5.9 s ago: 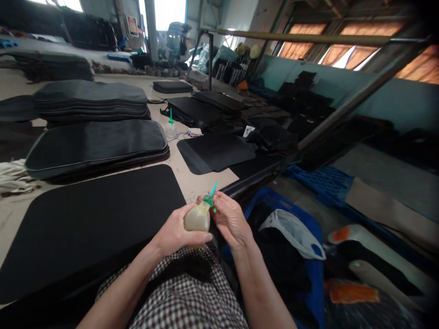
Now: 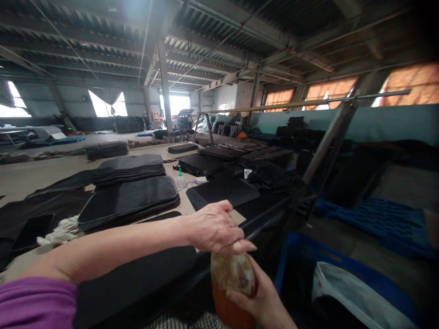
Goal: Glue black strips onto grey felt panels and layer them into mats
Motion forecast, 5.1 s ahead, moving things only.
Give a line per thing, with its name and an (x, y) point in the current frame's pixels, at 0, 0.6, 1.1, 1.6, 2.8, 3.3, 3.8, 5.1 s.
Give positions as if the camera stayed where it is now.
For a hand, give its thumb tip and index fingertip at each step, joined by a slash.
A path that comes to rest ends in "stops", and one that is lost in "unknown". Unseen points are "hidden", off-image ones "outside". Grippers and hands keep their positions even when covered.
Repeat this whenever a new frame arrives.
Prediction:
small yellowish squeeze bottle: hidden hidden hidden hidden (132, 241) (202, 250) (213, 254) (215, 257)
large plastic bottle of amber glue: (233, 288) (225, 230) (229, 235) (231, 244) (224, 244) (240, 236) (247, 240) (251, 235)
left hand: (251, 250)/(228, 243) (227, 195)/(216, 203) (201, 187)/(198, 192) (190, 199)/(188, 194) (140, 244)/(131, 232) (208, 266)/(205, 240) (221, 270)/(216, 244) (221, 274)/(217, 247)
right hand: (230, 288)/(229, 254) (223, 234)/(235, 223) (224, 233)/(238, 225) (223, 241)/(238, 230) (218, 243)/(226, 228) (238, 245)/(237, 225) (260, 246)/(245, 226) (258, 237)/(242, 223)

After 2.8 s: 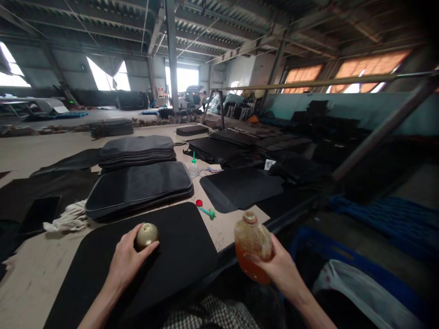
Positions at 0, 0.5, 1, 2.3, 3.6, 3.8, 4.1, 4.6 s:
small yellowish squeeze bottle: (147, 237) (232, 259) (242, 260) stops
large plastic bottle of amber glue: (253, 249) (277, 244) (287, 250) (295, 247) (299, 244) (299, 242) (299, 240) (300, 237)
left hand: (155, 239)/(144, 224) (241, 279)/(233, 244) (253, 280)/(244, 248) (252, 284)/(244, 250) stops
right hand: (247, 249)/(254, 229) (275, 255)/(272, 230) (304, 259)/(285, 233) (304, 250)/(283, 231) (316, 246)/(288, 229) (312, 245)/(288, 228) (314, 244)/(288, 225) (313, 241)/(287, 225)

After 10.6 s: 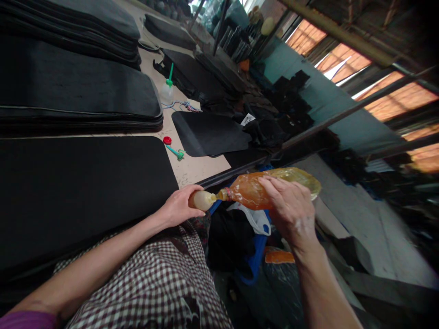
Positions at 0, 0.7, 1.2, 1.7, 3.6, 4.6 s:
large plastic bottle of amber glue: (268, 188) (268, 189) (268, 189) (268, 189) (259, 194) (241, 199)
right hand: (275, 192)/(260, 179) (276, 193)/(260, 179) (274, 193)/(261, 178) (275, 193)/(261, 178) (269, 201)/(259, 183) (253, 209)/(248, 190)

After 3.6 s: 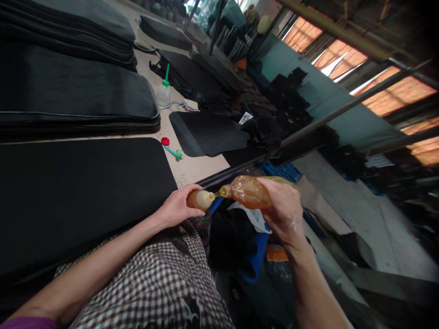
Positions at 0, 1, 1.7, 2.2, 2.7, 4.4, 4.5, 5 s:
small yellowish squeeze bottle: (200, 199) (200, 199) (200, 200) (198, 198) (191, 196) (86, 149) stops
large plastic bottle of amber glue: (258, 192) (240, 197) (240, 199) (239, 201) (235, 206) (260, 207) (253, 203) (215, 199)
red bottle cap: (165, 141) (165, 141) (165, 141) (165, 141) (165, 141) (169, 142) (170, 140) (243, 163)
left hand: (204, 213)/(203, 191) (205, 213)/(204, 190) (206, 213)/(206, 189) (203, 210)/(203, 186) (193, 208)/(197, 181) (171, 143)/(171, 147) (174, 140)/(173, 141) (236, 163)/(236, 154)
right hand: (268, 199)/(257, 181) (252, 207)/(246, 188) (254, 211)/(248, 190) (254, 212)/(248, 189) (250, 218)/(241, 194) (255, 208)/(267, 201) (249, 206)/(261, 196) (207, 205)/(220, 184)

